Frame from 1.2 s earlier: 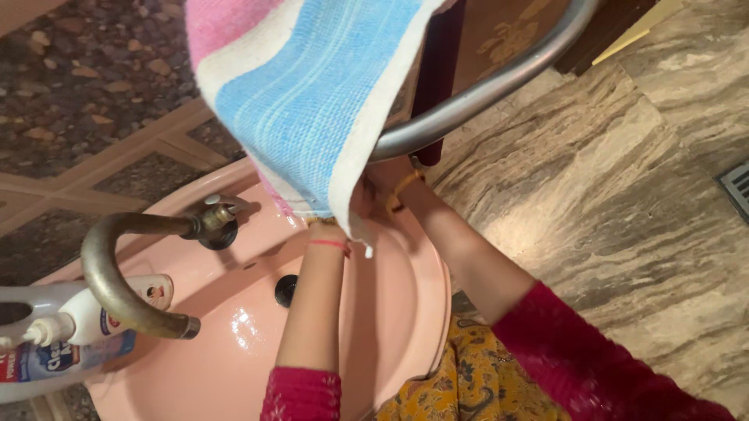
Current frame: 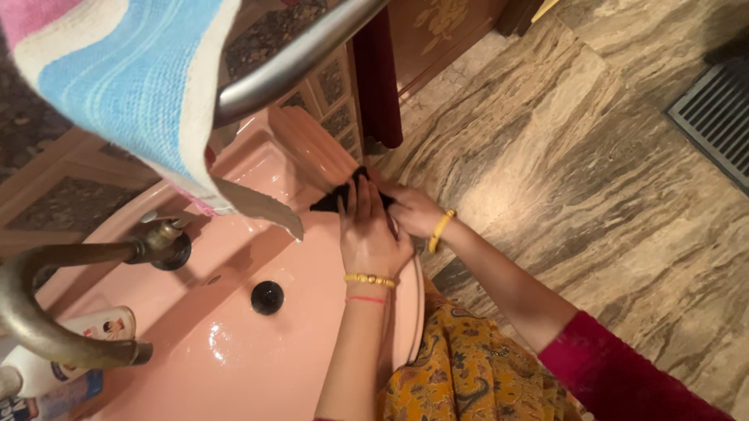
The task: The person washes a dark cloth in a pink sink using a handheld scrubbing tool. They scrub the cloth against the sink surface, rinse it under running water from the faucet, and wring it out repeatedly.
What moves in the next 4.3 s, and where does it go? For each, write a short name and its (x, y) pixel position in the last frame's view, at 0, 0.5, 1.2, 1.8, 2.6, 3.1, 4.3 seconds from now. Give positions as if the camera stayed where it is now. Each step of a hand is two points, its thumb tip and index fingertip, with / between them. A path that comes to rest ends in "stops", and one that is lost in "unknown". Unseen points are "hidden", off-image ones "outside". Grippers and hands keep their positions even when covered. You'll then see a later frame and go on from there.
dark cloth: (349, 194) (311, 125) (288, 128) (318, 163) (355, 202) (371, 230) (394, 299)
left hand: (395, 221)/(367, 182) (336, 145)/(296, 110) (316, 146)/(312, 113) (345, 200)/(350, 169) (367, 245)/(376, 209) (384, 272)/(393, 237) (395, 340)/(416, 315)
right hand: (391, 204)/(372, 172) (316, 128)/(305, 111) (314, 154)/(303, 130) (343, 183)/(340, 153) (363, 210)/(376, 173) (374, 233)/(389, 192) (408, 307)/(414, 299)

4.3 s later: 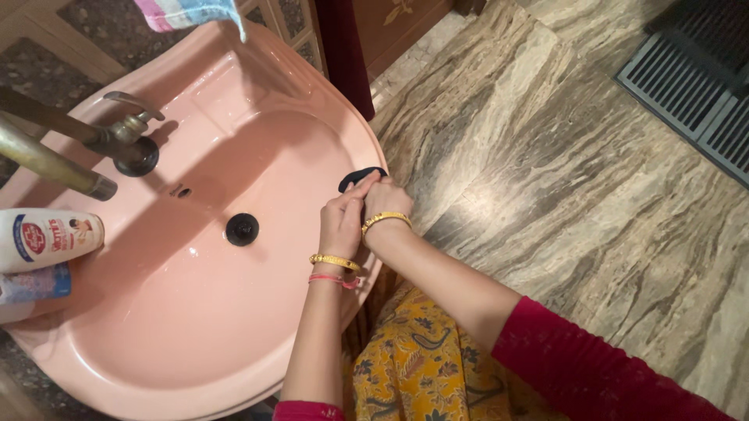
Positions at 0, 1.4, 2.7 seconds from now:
dark cloth: (359, 179) (277, 246) (215, 185)
left hand: (356, 195)/(376, 174) (251, 231)/(250, 221) (197, 179)/(202, 186)
right hand: (376, 204)/(383, 197) (284, 249)/(285, 248) (196, 176)/(193, 186)

